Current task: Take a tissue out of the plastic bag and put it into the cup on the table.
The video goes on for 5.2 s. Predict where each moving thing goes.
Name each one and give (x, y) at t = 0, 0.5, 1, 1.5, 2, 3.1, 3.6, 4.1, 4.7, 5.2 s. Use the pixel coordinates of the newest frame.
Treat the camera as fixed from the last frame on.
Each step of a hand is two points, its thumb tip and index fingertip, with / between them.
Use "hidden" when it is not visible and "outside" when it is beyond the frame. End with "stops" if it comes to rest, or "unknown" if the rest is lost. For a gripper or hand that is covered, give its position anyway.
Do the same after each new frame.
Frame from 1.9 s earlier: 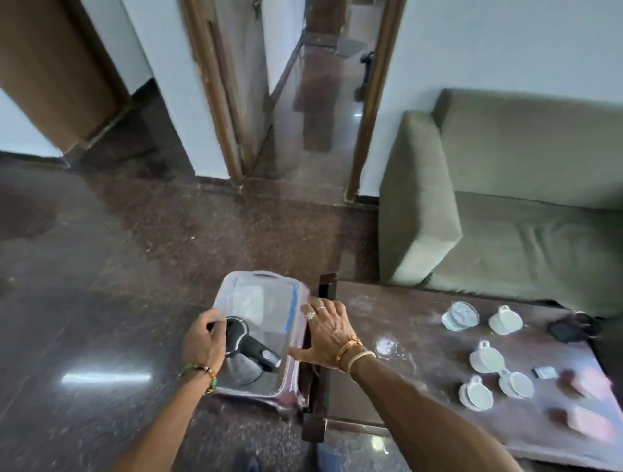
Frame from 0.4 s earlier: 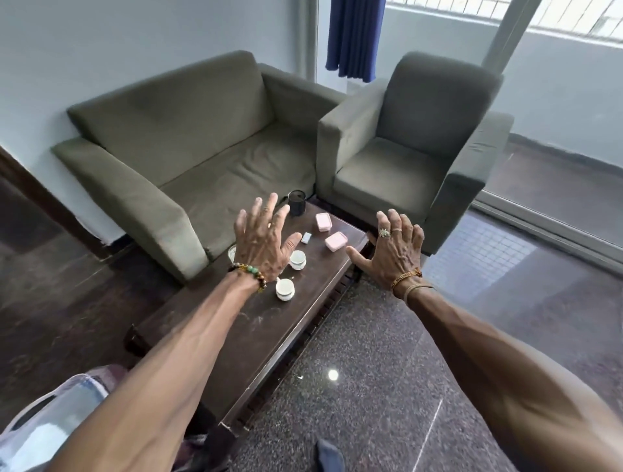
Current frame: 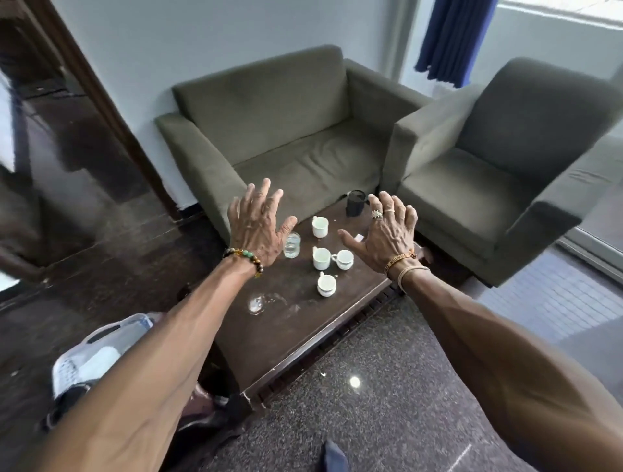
clear zip bag with blue seal: (112, 350) (112, 350) (112, 350) (112, 350) (112, 350) (112, 350) (112, 350) (112, 350) (84, 348) (16, 289)
white paper tissues: (99, 362) (99, 362) (99, 362) (99, 362) (99, 362) (99, 362) (99, 362) (99, 362) (74, 358) (10, 303)
left hand: (291, 220)/(276, 193) (246, 235)/(227, 211) (155, 260)/(130, 242) (49, 370)/(19, 360) outside (49, 348)/(41, 339) (75, 364)/(75, 355) (61, 363)/(70, 361) (40, 359)/(46, 356) outside
right hand: (340, 232)/(373, 199) (300, 238)/(328, 201) (216, 251)/(238, 208) (125, 335)/(140, 283) (54, 343)/(71, 290) (102, 329)/(113, 306) (120, 333)/(119, 324) (133, 331)/(132, 329) (105, 321)/(112, 321) (16, 248)/(31, 257)

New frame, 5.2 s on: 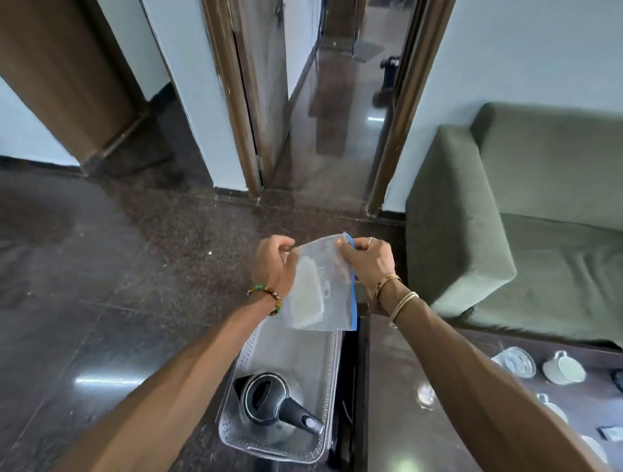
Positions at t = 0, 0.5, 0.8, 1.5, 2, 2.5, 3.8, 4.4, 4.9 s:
clear zip bag with blue seal: (319, 285) (385, 269) (403, 271) (363, 295) (363, 317) (364, 331) (370, 307) (372, 311) (388, 306)
white paper tissues: (306, 291) (384, 300) (403, 303) (360, 319) (366, 334) (366, 346) (373, 307) (377, 313) (385, 303)
left hand: (299, 250)/(295, 245) (411, 251)/(390, 251) (424, 273)/(397, 267) (340, 226)/(344, 225) (335, 258)/(331, 239) (366, 294)/(354, 309) (345, 301)/(338, 299) (364, 297)/(355, 298) (369, 301)/(361, 302)
right hand: (338, 241)/(341, 256) (392, 220)/(396, 225) (403, 227)/(406, 228) (376, 283)/(387, 288) (388, 306)/(392, 301) (377, 281)/(383, 263) (404, 288)/(389, 275) (391, 305)/(376, 298) (362, 321)/(387, 317)

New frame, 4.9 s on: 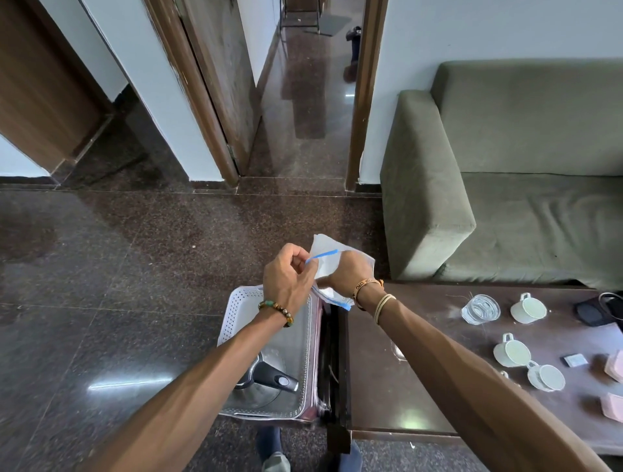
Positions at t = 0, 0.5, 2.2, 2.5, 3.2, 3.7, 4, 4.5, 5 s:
clear zip bag with blue seal: (336, 265) (332, 263) (329, 287) (319, 284) (267, 300) (274, 313) (273, 320) (277, 325) (277, 325)
white paper tissues: (329, 261) (322, 259) (305, 283) (301, 282) (317, 287) (326, 299) (310, 300) (298, 236) (281, 229)
left hand: (314, 261)/(307, 263) (292, 246)/(293, 257) (290, 257)/(304, 269) (277, 259)/(284, 261) (243, 295)/(238, 292) (248, 304)/(243, 307) (245, 315)/(239, 308) (250, 243)/(277, 261) (274, 214)/(293, 205)

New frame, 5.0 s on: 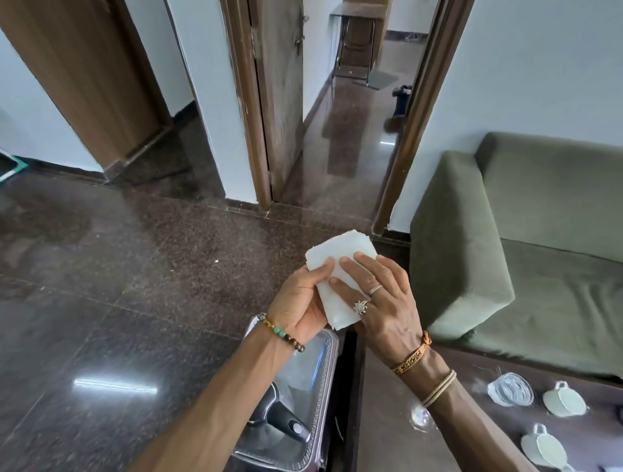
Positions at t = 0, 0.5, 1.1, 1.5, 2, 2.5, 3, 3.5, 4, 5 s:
white paper tissues: (341, 274) (369, 285) (395, 312) (384, 297) (435, 344) outside outside outside outside outside
left hand: (337, 259)/(354, 252) (359, 267)/(369, 257) (390, 294)/(384, 286) (379, 296)/(374, 276) (433, 340)/(433, 324) outside outside outside outside outside
right hand: (340, 288)/(336, 272) (390, 282)/(410, 255) (411, 320)/(409, 293) (402, 309)/(398, 294) (515, 325)/(448, 317) outside outside outside outside outside

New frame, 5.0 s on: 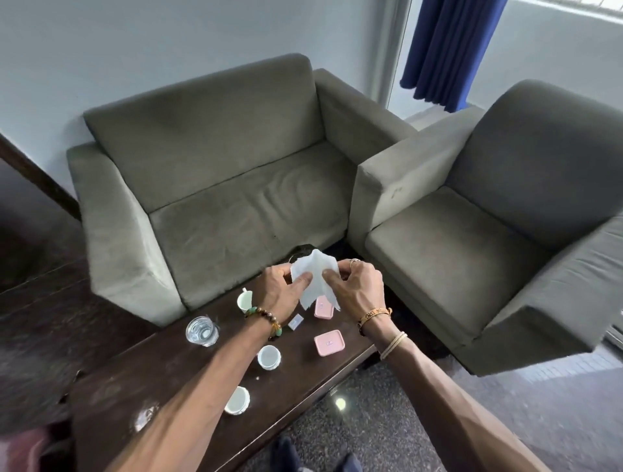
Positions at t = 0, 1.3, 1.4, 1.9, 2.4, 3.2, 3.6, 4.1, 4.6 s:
white paper tissues: (315, 276) (299, 256) (299, 251) (299, 256) (298, 256) (299, 261) stops
left hand: (311, 273)/(306, 282) (295, 259)/(292, 266) (295, 255)/(292, 262) (293, 261)/(293, 262) (294, 261)/(292, 262) (297, 263)/(294, 265) (297, 266)/(293, 266) (290, 270)/(287, 266) (285, 253)/(281, 246)
right hand: (328, 270)/(335, 285) (307, 256)/(311, 263) (306, 252)/(310, 259) (303, 256)/(302, 259) (302, 256)/(306, 258) (302, 263)/(304, 262) (303, 264)/(306, 262) (311, 269)/(317, 253) (317, 251)/(321, 235)

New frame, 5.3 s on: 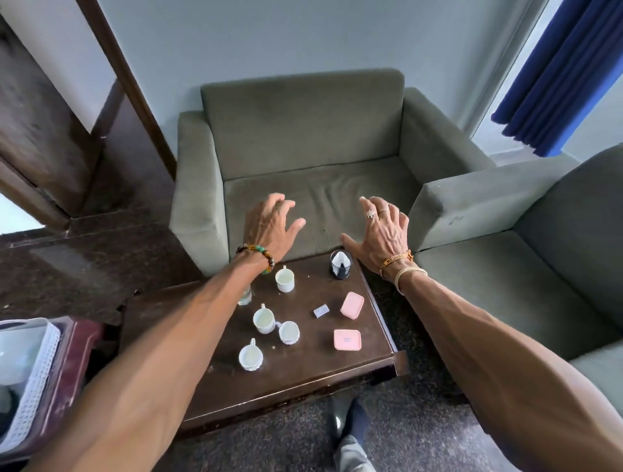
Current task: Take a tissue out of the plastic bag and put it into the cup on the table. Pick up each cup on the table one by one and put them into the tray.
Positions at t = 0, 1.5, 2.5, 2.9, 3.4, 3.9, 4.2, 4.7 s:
left hand: (301, 220)/(291, 206) (137, 284)/(108, 267) outside (12, 386)/outside (82, 306)/(67, 291) (188, 262)/(181, 244) (227, 272)/(222, 255) (215, 293)/(209, 279)
right hand: (342, 237)/(363, 201) (228, 274)/(236, 210) (90, 327)/(76, 269) (98, 326)/(84, 276) (157, 272)/(159, 226) (251, 256)/(268, 214) (280, 269)/(298, 229) (262, 290)/(274, 255)

